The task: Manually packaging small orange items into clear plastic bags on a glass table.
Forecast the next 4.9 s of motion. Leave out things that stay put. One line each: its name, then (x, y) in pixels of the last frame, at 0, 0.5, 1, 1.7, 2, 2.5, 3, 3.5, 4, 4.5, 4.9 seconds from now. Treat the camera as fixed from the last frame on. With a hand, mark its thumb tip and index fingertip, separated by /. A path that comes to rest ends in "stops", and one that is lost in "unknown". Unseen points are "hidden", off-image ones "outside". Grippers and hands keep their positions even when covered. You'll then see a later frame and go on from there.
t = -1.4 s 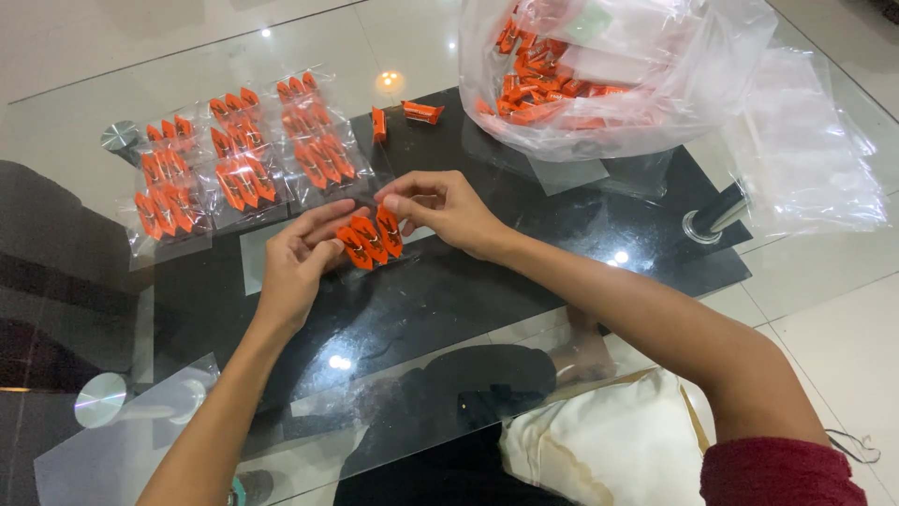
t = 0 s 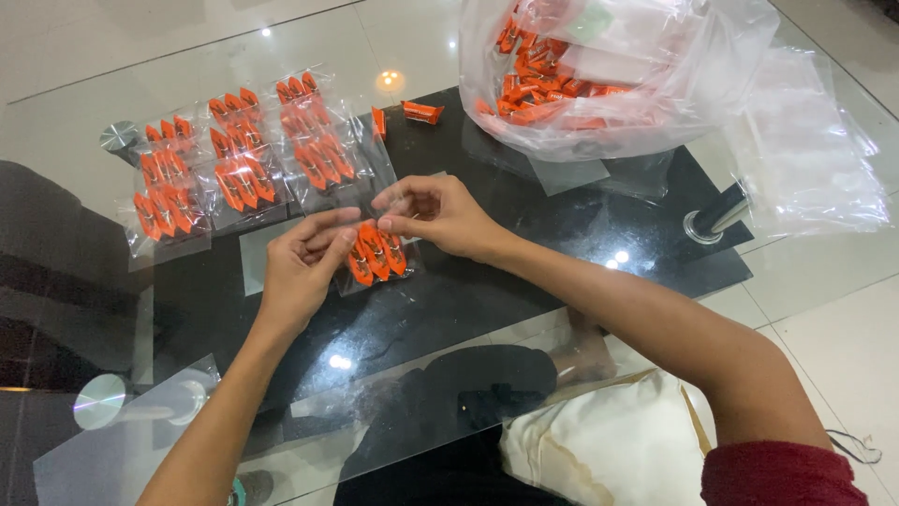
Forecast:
clear plastic bag with three orange clips: (375, 250) (376, 259) (373, 261) (374, 244) (381, 247) (373, 238) (369, 237) (383, 246) (367, 236) (364, 252) (344, 247)
left hand: (356, 232)/(356, 207) (365, 237)/(354, 205) (363, 237)/(347, 202) (350, 237)/(339, 198) (359, 241)/(350, 201) (342, 223)/(341, 198) (318, 208)/(324, 197) (345, 224)/(334, 203) (322, 210)/(318, 208) (318, 212)/(314, 226) (289, 196)/(294, 219)
right hand: (377, 227)/(372, 203) (374, 237)/(368, 212) (375, 236)/(368, 210) (379, 221)/(375, 192) (378, 228)/(381, 202) (385, 200)/(383, 194) (391, 185)/(387, 181) (392, 191)/(382, 178) (386, 183)/(379, 171) (381, 195)/(372, 193) (378, 254)/(365, 206)

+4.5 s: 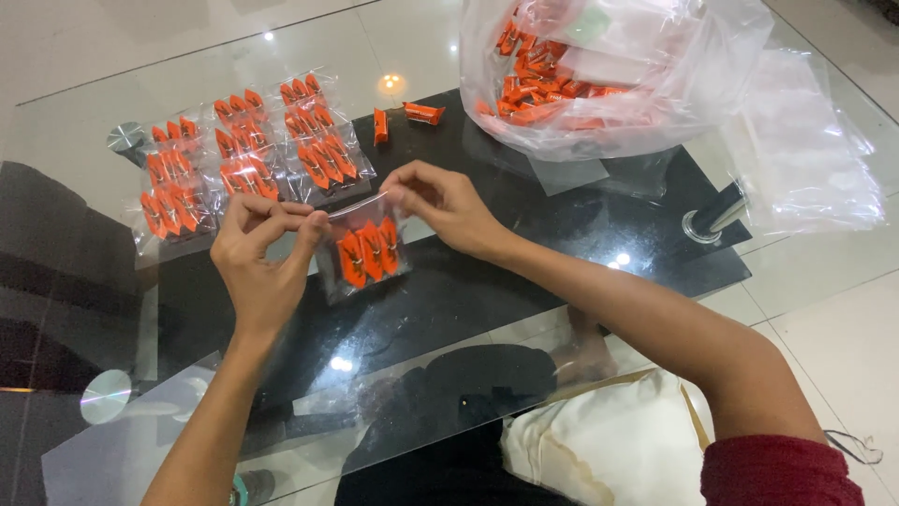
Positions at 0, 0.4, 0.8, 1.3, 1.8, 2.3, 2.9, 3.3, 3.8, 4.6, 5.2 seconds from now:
clear plastic bag with three orange clips: (367, 250) (347, 246) (353, 213) (357, 221) (362, 225) (366, 226) (366, 224) (363, 220) (290, 207) (182, 247) (182, 245)
left hand: (322, 211)/(317, 225) (293, 196)/(298, 218) (323, 209)/(314, 187) (342, 226)/(315, 187) (347, 228)/(325, 194) (349, 230)/(323, 192) (349, 226)/(328, 201) (316, 206)/(328, 201) (262, 216)/(255, 186) (159, 255)/(131, 245) (135, 247)/(75, 224)
right hand: (383, 194)/(374, 192) (380, 253)/(367, 206) (389, 207)/(381, 192) (384, 202)/(384, 181) (388, 194)/(390, 189) (394, 186)/(393, 189) (396, 186)/(393, 184) (386, 217)/(389, 175) (388, 206)/(393, 169) (391, 202)/(391, 173) (392, 203)/(391, 176)

